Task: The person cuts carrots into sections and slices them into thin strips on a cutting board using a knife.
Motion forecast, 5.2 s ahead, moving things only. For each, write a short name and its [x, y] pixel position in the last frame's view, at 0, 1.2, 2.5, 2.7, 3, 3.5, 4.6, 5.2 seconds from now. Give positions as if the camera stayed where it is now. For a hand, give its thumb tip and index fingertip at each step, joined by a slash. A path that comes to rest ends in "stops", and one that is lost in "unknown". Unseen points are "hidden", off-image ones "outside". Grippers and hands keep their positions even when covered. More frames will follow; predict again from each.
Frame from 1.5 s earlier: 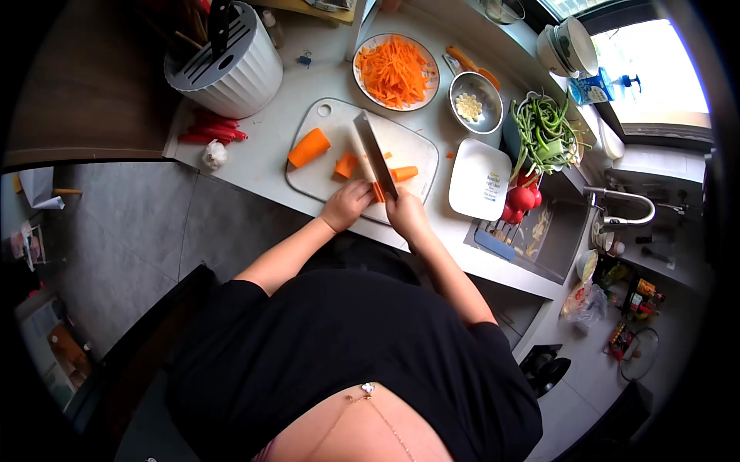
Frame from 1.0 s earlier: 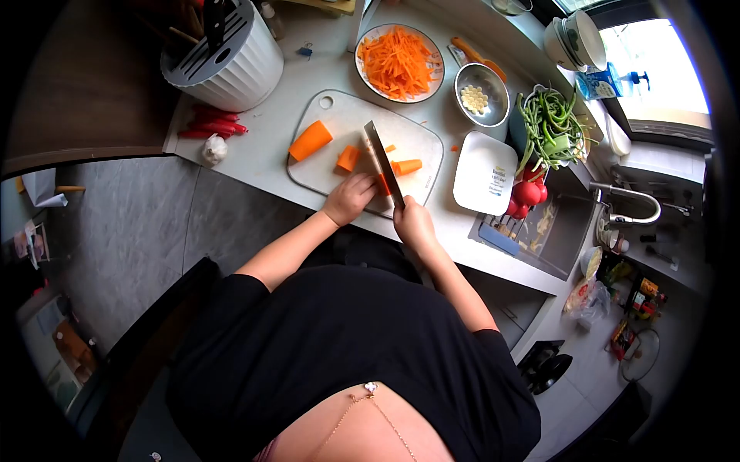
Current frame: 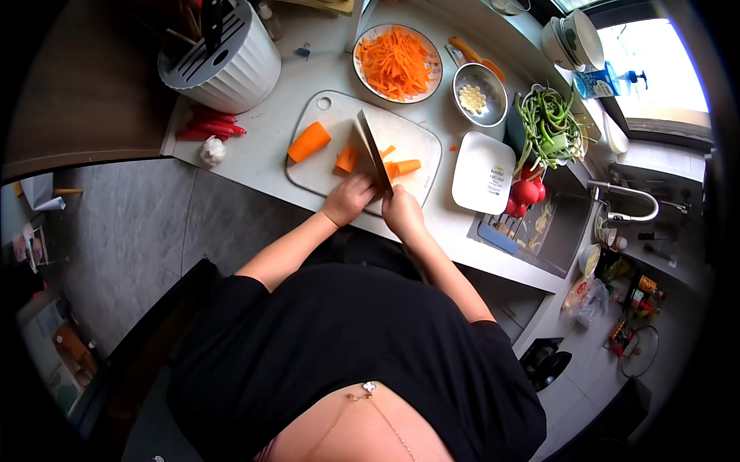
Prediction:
steel cleaver with black handle: [375, 151] [405, 161] [437, 86] [446, 55] [450, 58] [461, 64] [411, 168] [394, 172]
first bunch of carrot strips: [390, 171] [388, 174] [416, 86] [406, 59] hidden hidden hidden hidden
small tapered carrot piece: [407, 167] [407, 167] [407, 167] [407, 167] [407, 167] [407, 167] [381, 176] [383, 181]
left hand: [372, 194]/[379, 186] [386, 201]/[378, 158] [414, 105]/[421, 64] [395, 67]/[401, 41] [389, 56]/[396, 47] [404, 66]/[407, 52] [389, 189]/[392, 180] [393, 189]/[399, 180]
right hand: [388, 191]/[393, 198] [416, 202]/[419, 208] [429, 127]/[427, 137] [442, 93]/[440, 102] [453, 101]/[453, 109] [456, 105]/[451, 114] [424, 214]/[426, 219] [417, 215]/[421, 216]

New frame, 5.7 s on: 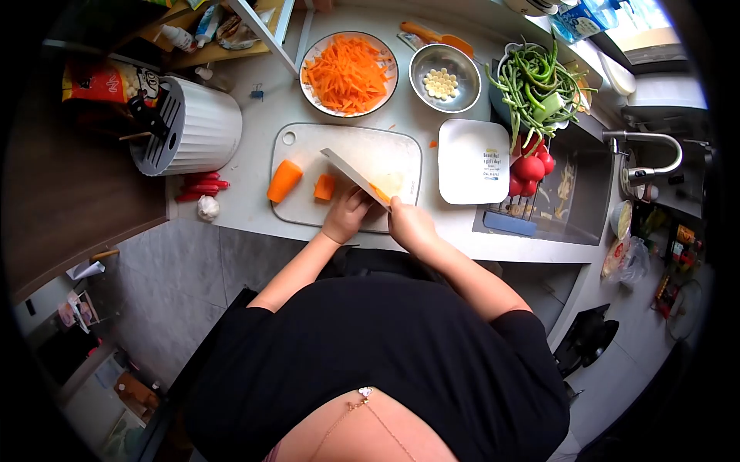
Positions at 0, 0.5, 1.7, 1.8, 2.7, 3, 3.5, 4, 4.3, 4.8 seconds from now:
steel cleaver with black handle: [356, 178] [372, 180] [401, 170] [400, 173] [359, 178] [368, 175] [350, 174] [364, 169] [363, 185] [359, 182]
right hand: [395, 215]/[398, 213] [405, 217]/[411, 219] [419, 213]/[424, 216] [418, 217]/[424, 221] [389, 215]/[395, 213] [395, 216]/[403, 220] [383, 209]/[389, 210] [390, 207]/[399, 209] [394, 222]/[403, 226] [393, 218]/[398, 216]

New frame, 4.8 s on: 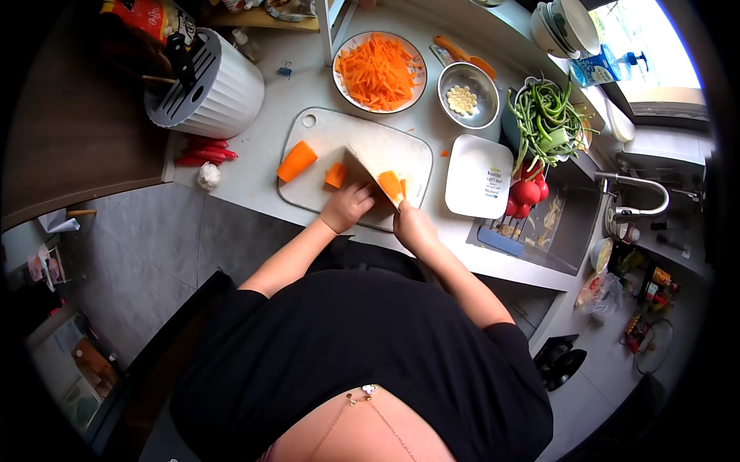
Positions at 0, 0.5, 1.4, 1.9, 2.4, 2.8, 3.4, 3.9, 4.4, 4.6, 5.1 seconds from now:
steel cleaver with black handle: [371, 177] [375, 180] [382, 168] [405, 176] [396, 172] [389, 167] [392, 164] [386, 164] [385, 165] [379, 151] [380, 164]
left hand: [368, 206]/[376, 197] [371, 201]/[379, 193] [369, 204]/[377, 194] [388, 206]/[391, 192] stops
right hand: [399, 216]/[404, 216] [400, 222]/[408, 225] [402, 208]/[409, 213] [419, 213]/[424, 218] [414, 208]/[420, 213] [410, 205]/[417, 210] [412, 200]/[418, 204] [406, 198]/[414, 203] [407, 203]/[415, 208] [398, 187]/[406, 191] [402, 202]/[409, 206]

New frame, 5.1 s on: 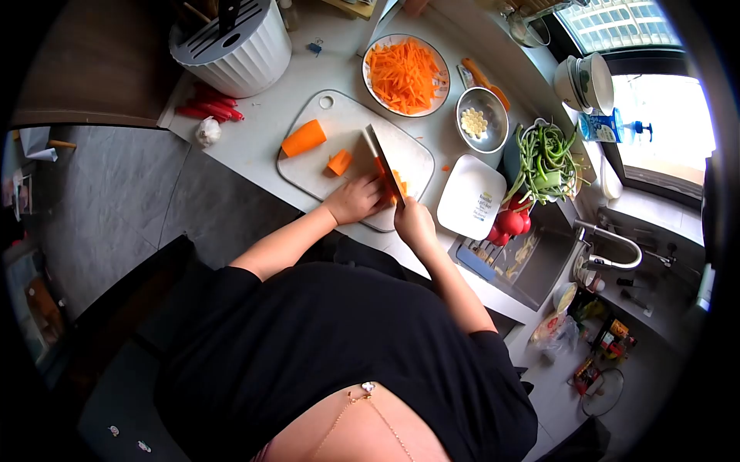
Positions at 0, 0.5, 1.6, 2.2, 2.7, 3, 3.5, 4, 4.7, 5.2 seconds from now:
steel cleaver with black handle: [385, 163] [392, 169] [382, 149] [375, 149] [426, 180] [400, 180] [450, 80] [465, 79] [527, 178] [529, 198]
second bunch of carrot slices and strips: [391, 184] [384, 180] [392, 186] [393, 177] [393, 184] [383, 182] [436, 86] hidden hidden hidden
few stray carrot strips: hidden hidden hidden hidden hidden [426, 211] [426, 211] [426, 211] [447, 141] [461, 82]
left hand: [384, 203]/[389, 189] [380, 203]/[380, 190] [384, 202]/[388, 187] [380, 203]/[384, 190] [378, 201]/[385, 168] [376, 192]/[380, 153] [428, 103]/[444, 65] [451, 96]/[456, 83] [418, 215]/[416, 210] [438, 93]/[450, 77]
right hand: [398, 204]/[403, 210] [404, 211]/[409, 219] [393, 190]/[398, 195] [386, 193]/[393, 200] [426, 216]/[428, 225] [396, 217]/[397, 228] [441, 126]/[437, 135] [448, 112]/[446, 122] [501, 211]/[497, 217] [502, 227]/[496, 235]

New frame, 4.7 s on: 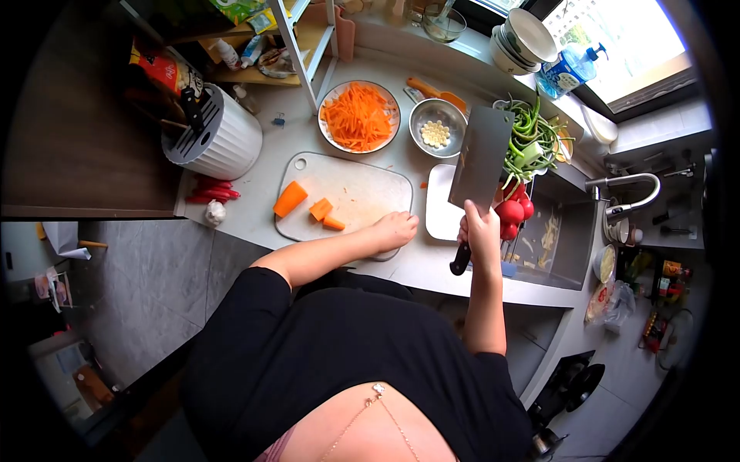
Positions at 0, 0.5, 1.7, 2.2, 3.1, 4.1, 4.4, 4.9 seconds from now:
steel cleaver with black handle: [480, 161] [492, 178] [416, 191] [375, 207] [366, 219] [371, 211] [369, 215] [354, 206]
small tapered carrot piece: [333, 223] [333, 223] [362, 220] [372, 226] [374, 228] [375, 226] stops
few stray carrot strips: [387, 160] [376, 106] hidden hidden hidden hidden hidden hidden
left hand: [407, 236]/[404, 232] [375, 122]/[378, 104] [366, 228]/[356, 221] [367, 235]/[368, 224] [367, 242]/[374, 232] stops
right hand: [467, 201]/[466, 208] [476, 216]/[474, 226] [418, 232]/[419, 237] [391, 245]/[396, 249] [397, 259]/[398, 256] [393, 247]/[400, 250] [391, 250]/[397, 252] [381, 239]/[385, 237]

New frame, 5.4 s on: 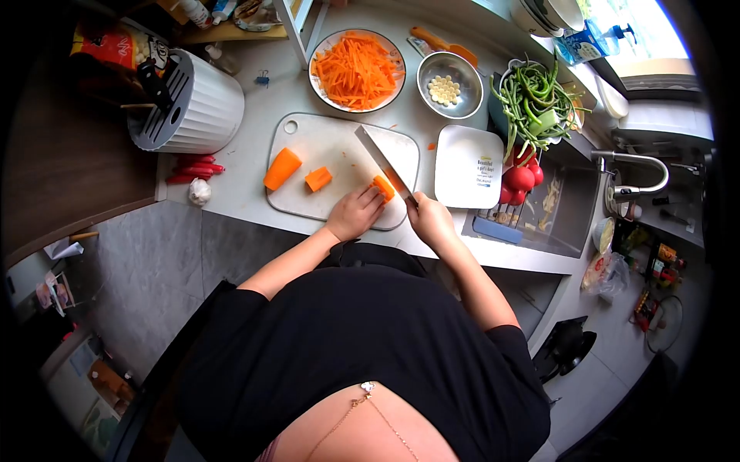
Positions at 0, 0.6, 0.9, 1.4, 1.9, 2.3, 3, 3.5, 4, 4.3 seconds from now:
steel cleaver with black handle: [384, 164] [377, 157] [380, 175] [378, 171] [377, 163] [368, 177] [373, 173] [374, 171] [369, 170] [379, 170]
right hand: [408, 201]/[416, 205] [399, 193]/[409, 198] [407, 209]/[415, 213] [405, 207]/[413, 212] [400, 197]/[408, 203] [396, 206]/[404, 208] [396, 207]/[403, 211] [399, 210]/[407, 215] [392, 206]/[400, 209] [400, 211]/[408, 215]

